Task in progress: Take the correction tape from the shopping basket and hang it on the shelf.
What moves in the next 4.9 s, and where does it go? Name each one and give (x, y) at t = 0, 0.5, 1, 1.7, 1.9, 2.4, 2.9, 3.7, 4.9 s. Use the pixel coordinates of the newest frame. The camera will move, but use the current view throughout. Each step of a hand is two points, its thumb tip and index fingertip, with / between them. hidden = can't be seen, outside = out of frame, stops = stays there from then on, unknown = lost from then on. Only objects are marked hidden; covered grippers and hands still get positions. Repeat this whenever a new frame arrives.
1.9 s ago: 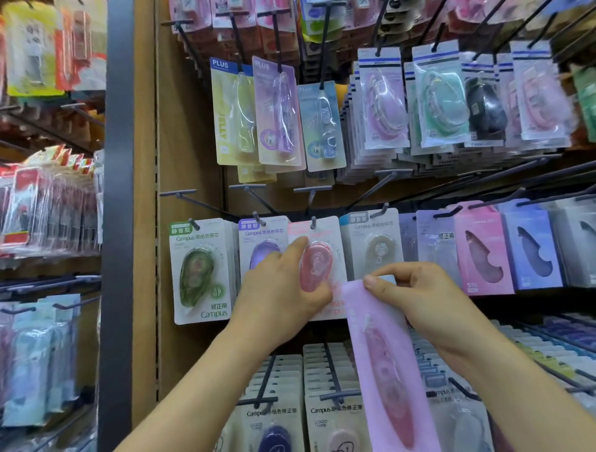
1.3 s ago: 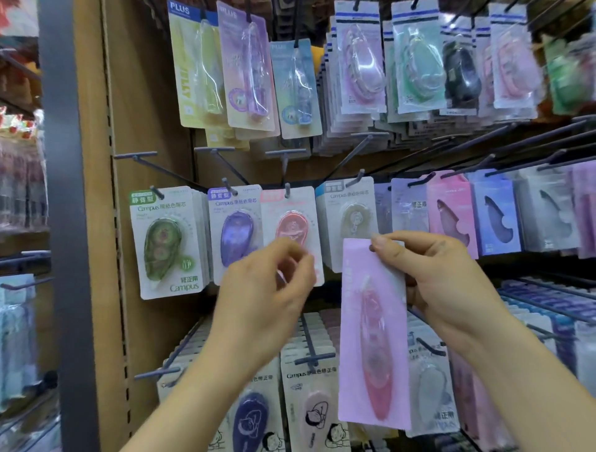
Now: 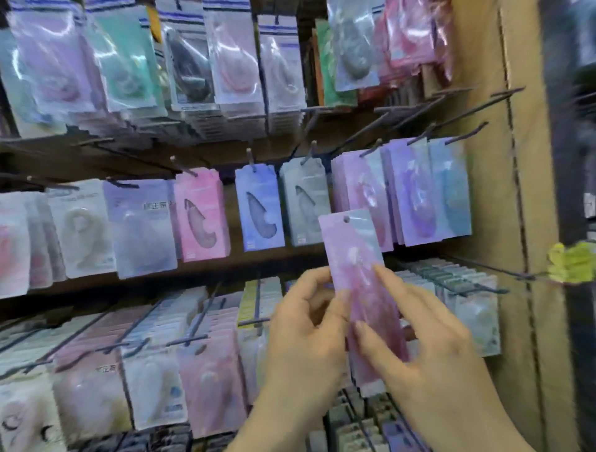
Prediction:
long pink-lilac correction tape pack: (365, 298) (392, 211) (383, 203) (365, 201) (369, 202) (374, 215) stops
left hand: (352, 293)/(360, 277) (378, 201)/(375, 154) (370, 191)/(357, 150) (370, 244)/(363, 190) (363, 236)/(362, 197) (310, 314)/(331, 315) outside outside outside
right hand: (352, 344)/(359, 261) (401, 235)/(398, 189) (388, 203)/(389, 197) (374, 207)/(381, 192) (371, 204)/(386, 201) (384, 276)/(380, 287) outside outside outside

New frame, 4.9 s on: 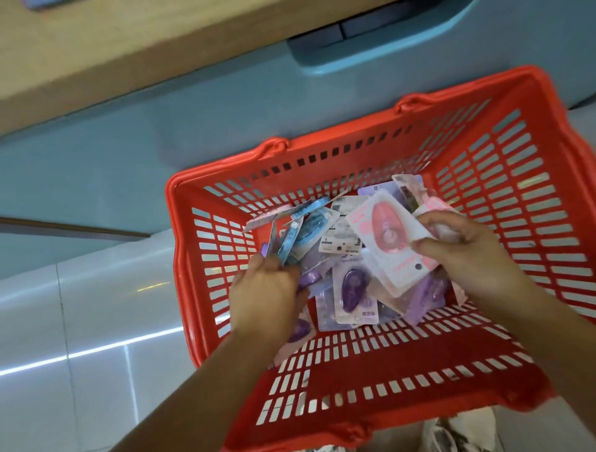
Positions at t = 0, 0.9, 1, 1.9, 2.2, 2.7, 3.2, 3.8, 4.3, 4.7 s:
purple Campus correction tape pack: (272, 250) (324, 255) (336, 237) hidden hidden hidden hidden hidden hidden hidden
purple Campus correction tape pack: hidden (379, 323) (397, 315) hidden hidden hidden hidden hidden hidden hidden
pink Campus correction tape pack: (393, 238) (399, 257) (429, 243) hidden hidden hidden hidden hidden hidden hidden
blue Campus correction tape pack: (290, 240) (374, 221) (402, 202) hidden hidden hidden hidden hidden hidden hidden
left hand: (306, 285)/(295, 271) (360, 346)/(363, 301) (376, 344)/(381, 286) unknown
right hand: (412, 246)/(408, 228) (418, 245)/(382, 207) (435, 216)/(398, 185) unknown

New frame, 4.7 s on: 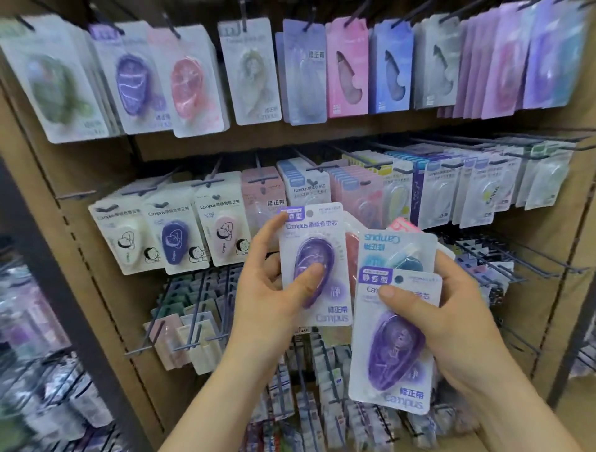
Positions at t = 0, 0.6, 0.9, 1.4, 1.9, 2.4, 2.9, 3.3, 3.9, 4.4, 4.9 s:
purple Campus correction tape pack: (315, 266) (322, 143) (246, 106) (88, 60) (96, 57) (102, 63) (126, 74) (87, 46) (87, 46) (87, 46) hidden
purple Campus correction tape pack: (395, 340) (372, 211) (321, 180) (238, 170) (231, 170) (210, 171) (213, 169) (211, 157) (187, 153) (126, 103) (110, 67)
pink Campus correction tape pack: (352, 252) (336, 90) (284, 75) (194, 86) (191, 88) (166, 90) (170, 84) (188, 76) (174, 93) (198, 75) (190, 70)
pink Campus correction tape pack: (407, 229) (392, 95) (336, 55) (259, 61) (251, 60) (224, 61) (230, 56) hidden hidden hidden hidden
blue Campus correction tape pack: (399, 264) (385, 131) (330, 91) (248, 93) (242, 93) (217, 94) (223, 87) (240, 87) (236, 91) (229, 124) (223, 120)
left hand: (324, 267)/(294, 217) (330, 181)/(315, 127) (264, 132)/(236, 87) (115, 75)/(76, 31) (120, 67)/(82, 33) (122, 58)/(86, 32) (148, 81)/(105, 64) (232, 175)/(202, 94) (209, 172)/(205, 108) (139, 94)/(128, 55) (123, 61)/(72, 3)
right hand: (379, 296)/(384, 256) (363, 167)/(371, 113) (313, 130)/(314, 67) (227, 129)/(230, 74) (222, 130)/(224, 87) (199, 128)/(204, 83) (204, 118)/(211, 78) (215, 111)/(223, 82) (230, 97)/(217, 103) (223, 105)/(221, 88) (209, 108)/(221, 81)

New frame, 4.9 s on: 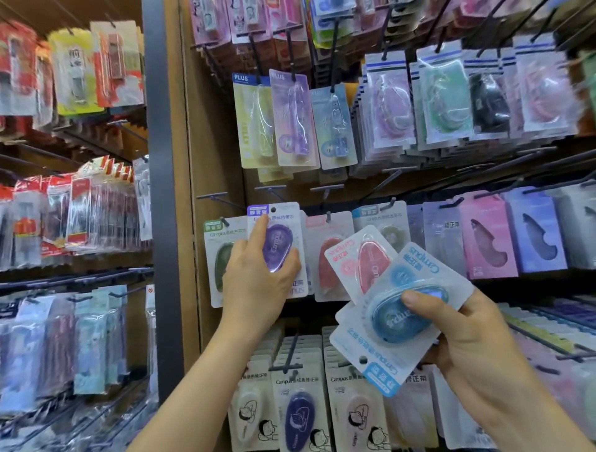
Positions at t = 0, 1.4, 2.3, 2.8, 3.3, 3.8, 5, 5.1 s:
purple Campus correction tape pack: (277, 250) (291, 251) stops
pink Campus correction tape pack: (368, 267) (359, 279) (341, 281) (345, 333) (349, 315) (340, 278) (367, 325) (353, 312)
pink Campus correction tape pack: hidden (414, 268) (409, 279) (433, 278) (458, 262) (444, 275) (428, 278) (437, 278)
blue Campus correction tape pack: (402, 317) (392, 328) (400, 345) (432, 359) (441, 338) (447, 351) (446, 352) (457, 350)
left hand: (292, 248)/(264, 210) (311, 253)/(296, 214) (313, 266)/(298, 251) (327, 346)/(331, 287) (327, 320)/(321, 297) (308, 287)/(302, 270) (380, 347)/(362, 307) (365, 334)/(344, 296)
right hand: (394, 309)/(392, 273) (395, 333)/(388, 285) (411, 353)/(391, 302) (441, 357)/(425, 286) (448, 330)/(446, 270) (425, 323)/(426, 285) (422, 326)/(456, 254) (432, 324)/(466, 250)

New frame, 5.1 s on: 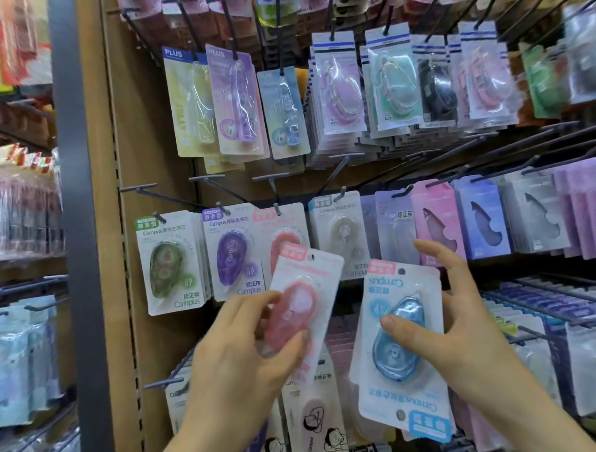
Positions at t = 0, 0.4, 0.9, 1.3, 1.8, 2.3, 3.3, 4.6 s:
pink Campus correction tape pack: (298, 312) (273, 257) (280, 249) (287, 248) (273, 247) (270, 248) (279, 248) (284, 251)
pink Campus correction tape pack: (384, 270) (392, 265) (380, 261) (358, 261) (347, 270) (285, 317) (292, 308) (299, 309)
blue Campus correction tape pack: (403, 347) (411, 341) (403, 337) (384, 335) (382, 343) (337, 384) (339, 376) (339, 376)
left hand: (311, 336)/(289, 296) (285, 274)/(263, 222) (291, 273)/(267, 229) (301, 272)/(276, 226) (297, 249)/(275, 200) (297, 254)/(274, 203) (263, 197)/(263, 185) (304, 252)/(280, 194)
right hand: (380, 320)/(411, 240) (388, 314)/(415, 239) (377, 314)/(403, 237) (371, 318)/(391, 228) (366, 318)/(376, 239) (306, 375)/(288, 286) (317, 372)/(299, 287) (309, 365)/(304, 276)

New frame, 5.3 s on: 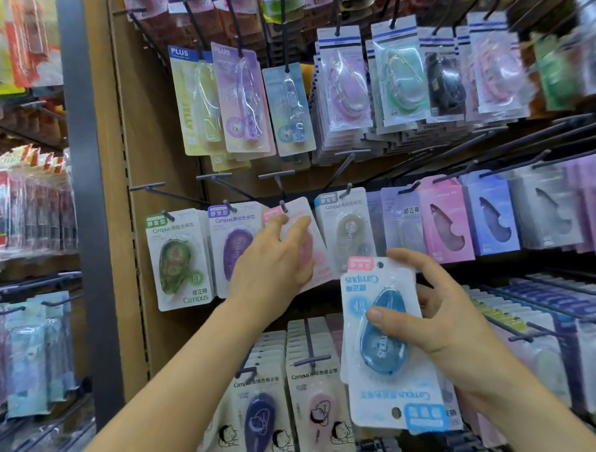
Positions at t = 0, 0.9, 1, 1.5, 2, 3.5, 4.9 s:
pink Campus correction tape pack: (300, 245) (286, 253) (286, 253) (286, 253) (286, 253) hidden hidden
pink Campus correction tape pack: (365, 267) (385, 392) (385, 388) (435, 326) (390, 297) (286, 249) (287, 247)
blue Campus correction tape pack: (388, 340) (371, 313) (375, 312) (274, 311) (324, 427) (235, 364) (236, 309)
left hand: (310, 256)/(304, 215) (333, 308)/(297, 243) (329, 308)/(317, 261) (248, 264)/(248, 206) (338, 350)/(353, 306) (259, 279)/(269, 307) (239, 245)/(227, 217)
right hand: (361, 328)/(381, 253) (383, 344)/(369, 293) (395, 351)/(380, 284) (426, 309)/(443, 242) (389, 282)/(379, 259) (279, 213)/(297, 194) (274, 241)/(287, 198)

